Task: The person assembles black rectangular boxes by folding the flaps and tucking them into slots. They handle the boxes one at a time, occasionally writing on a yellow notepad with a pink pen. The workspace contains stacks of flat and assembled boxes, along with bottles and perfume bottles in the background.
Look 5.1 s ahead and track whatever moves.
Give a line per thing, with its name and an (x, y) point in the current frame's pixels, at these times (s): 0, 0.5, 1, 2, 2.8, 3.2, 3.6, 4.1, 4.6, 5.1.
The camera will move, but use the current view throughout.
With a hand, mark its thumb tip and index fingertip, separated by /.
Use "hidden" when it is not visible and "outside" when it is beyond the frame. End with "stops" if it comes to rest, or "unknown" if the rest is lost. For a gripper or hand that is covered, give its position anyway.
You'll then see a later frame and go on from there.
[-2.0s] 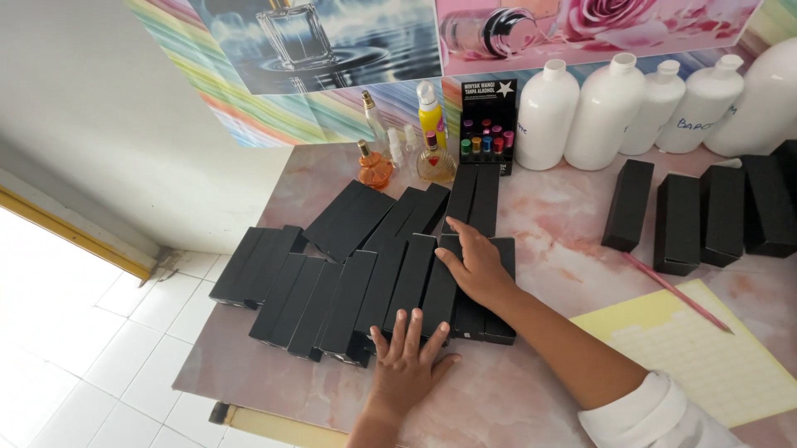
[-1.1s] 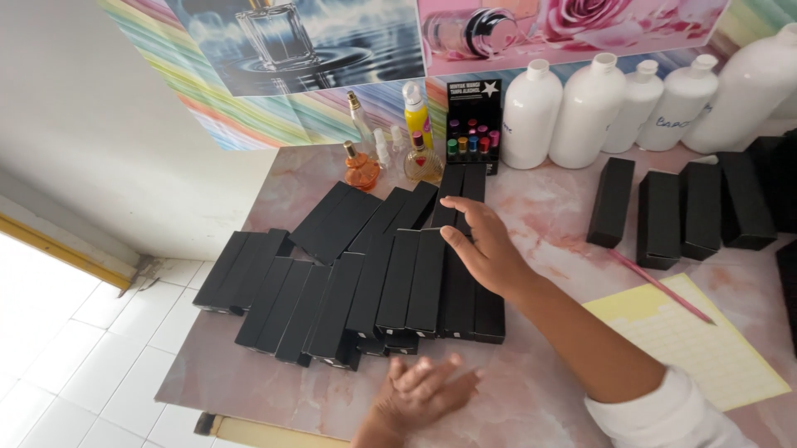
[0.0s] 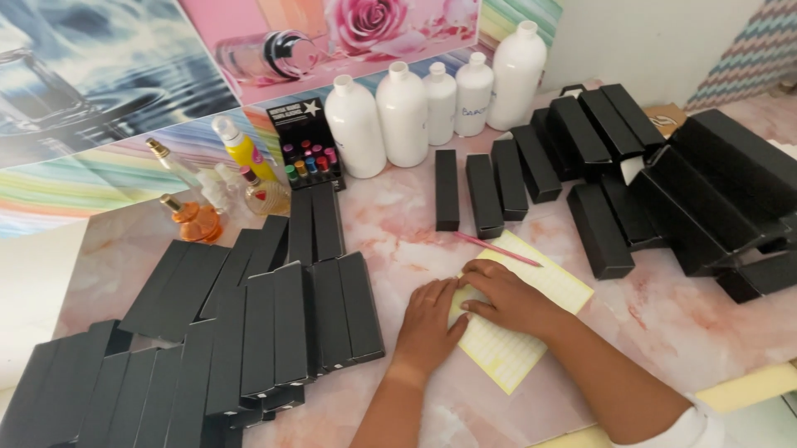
black rectangular box: (742, 154) (742, 154) (742, 154) (560, 202) (454, 288) (486, 280) (471, 279) (489, 272) (480, 285) (451, 270)
left hand: (465, 315)/(456, 281) (529, 302)/(502, 261) (620, 260)/(609, 238) (584, 235)/(549, 220) (447, 302)/(432, 269) (488, 333)/(453, 272) (400, 286)/(416, 265) (461, 321)/(459, 286) (503, 353)/(454, 276) (475, 322)/(430, 273)
right hand: (465, 305)/(459, 286) (532, 277)/(521, 262) (796, 196)/outside (578, 247)/(597, 214) (470, 259)/(477, 222) (501, 257)/(512, 234) (512, 249)/(517, 239) (530, 234)/(546, 207) (472, 284)/(490, 235) (458, 337)/(448, 266)

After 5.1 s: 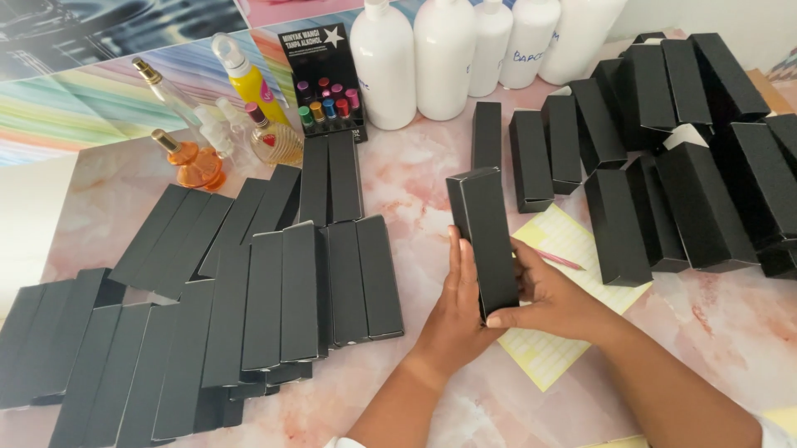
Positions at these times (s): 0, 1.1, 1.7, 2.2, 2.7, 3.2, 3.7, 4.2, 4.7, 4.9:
black rectangular box: (486, 243) (496, 265) (501, 237) (494, 257) (468, 267) (515, 266) (531, 273) (519, 271) (532, 287) (506, 261)
left hand: (510, 305)/(465, 245) (477, 292)/(448, 250) (404, 264)/(412, 232) (416, 275)/(415, 237) (499, 293)/(485, 264) (525, 323)/(487, 261) (474, 275)/(481, 262) (471, 273)/(473, 259) (474, 276)/(486, 262) (464, 276)/(463, 254)
right hand: (490, 321)/(482, 237) (528, 282)/(507, 237) (560, 230)/(564, 196) (552, 235)/(540, 232) (515, 252)/(496, 255) (524, 284)/(550, 232) (561, 262)/(578, 218) (584, 245)/(555, 215) (601, 241)/(583, 229) (571, 231)/(559, 216)

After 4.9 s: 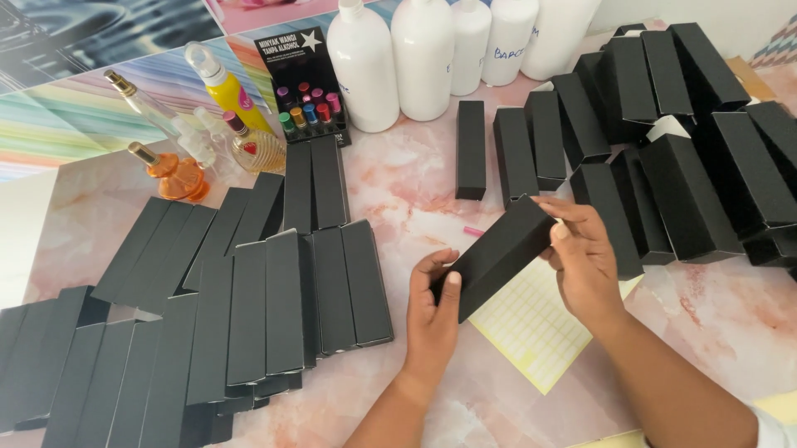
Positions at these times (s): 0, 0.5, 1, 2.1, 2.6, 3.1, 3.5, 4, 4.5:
black rectangular box: (494, 259) (526, 259) (521, 252) (538, 251) (537, 265) (530, 264) (547, 288) (538, 280) (481, 262)
left hand: (453, 276)/(451, 254) (452, 269)/(481, 267) (469, 280)/(438, 242) (524, 338)/(482, 264) (550, 348)/(517, 284) (517, 313)/(507, 279) (517, 325)/(534, 303) (522, 326)/(519, 286) (511, 313)/(458, 266)
right hand: (557, 226)/(545, 212) (581, 236)/(585, 220) (566, 236)/(578, 199) (556, 221)/(574, 186) (551, 260)/(541, 222) (527, 284)/(579, 215) (559, 263)/(562, 247) (550, 269)/(538, 243) (484, 299)/(472, 246)

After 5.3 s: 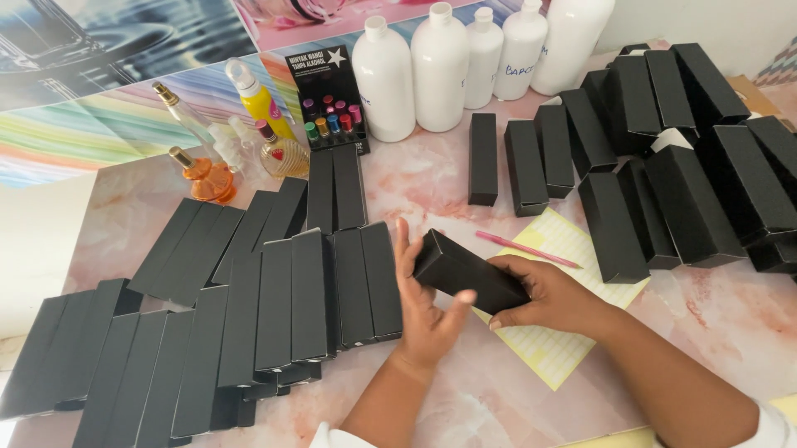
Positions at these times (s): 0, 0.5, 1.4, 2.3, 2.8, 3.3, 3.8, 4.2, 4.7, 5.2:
black rectangular box: (471, 274) (470, 263) (498, 279) (503, 293) (486, 288) (487, 296) (480, 275) (491, 281) (489, 279) (486, 284)
left hand: (472, 291)/(415, 237) (484, 284)/(419, 236) (510, 313)/(477, 265) (518, 331)/(496, 274) (509, 321)/(484, 275) (510, 321)/(492, 286) (501, 310)/(468, 255) (492, 311)/(476, 269) stops
right hand: (491, 331)/(476, 274) (492, 332)/(485, 256) (521, 323)/(526, 291) (531, 294)/(539, 292) (505, 292)/(506, 302) (499, 305)/(475, 273) (491, 289)/(470, 254) (510, 292)/(479, 247) (507, 291)/(481, 247) (497, 287)/(475, 259)

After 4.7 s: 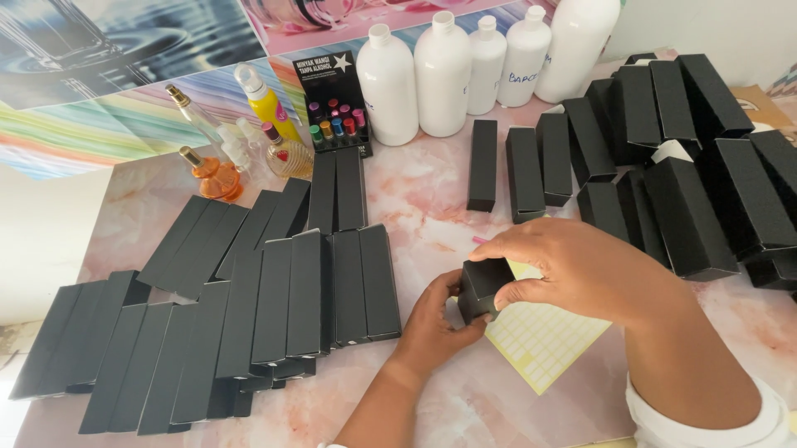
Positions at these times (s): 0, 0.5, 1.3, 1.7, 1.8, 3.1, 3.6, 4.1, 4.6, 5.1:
right hand: (498, 302)/(475, 257) (488, 298)/(467, 269) (530, 278)/(499, 262) (523, 282)/(498, 268) (519, 277)/(496, 264) (530, 264)/(499, 250) (521, 265)/(490, 252) (495, 307)/(484, 261) (482, 308)/(468, 266) (493, 302)/(474, 271)

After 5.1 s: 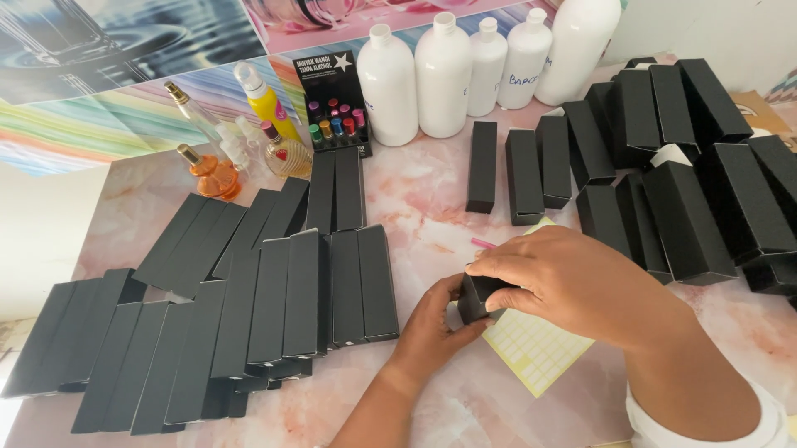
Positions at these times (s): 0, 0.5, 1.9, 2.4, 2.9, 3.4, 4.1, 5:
black rectangular box: (481, 296) (483, 293) (487, 292) (487, 289) (485, 289) (473, 297) (477, 304) (491, 280)
left hand: (488, 324)/(473, 280) (489, 329)/(471, 277) (487, 327)/(470, 276) (488, 327)/(472, 275) (488, 327)/(472, 276) (491, 334)/(458, 270) (495, 336)/(482, 292) (493, 341)/(465, 273)
right hand: (491, 304)/(472, 272) (488, 303)/(486, 285) (517, 296)/(488, 264) (530, 295)/(507, 255) (517, 320)/(493, 285) (488, 303)/(468, 265) (493, 323)/(460, 298) (494, 233)/(480, 208)

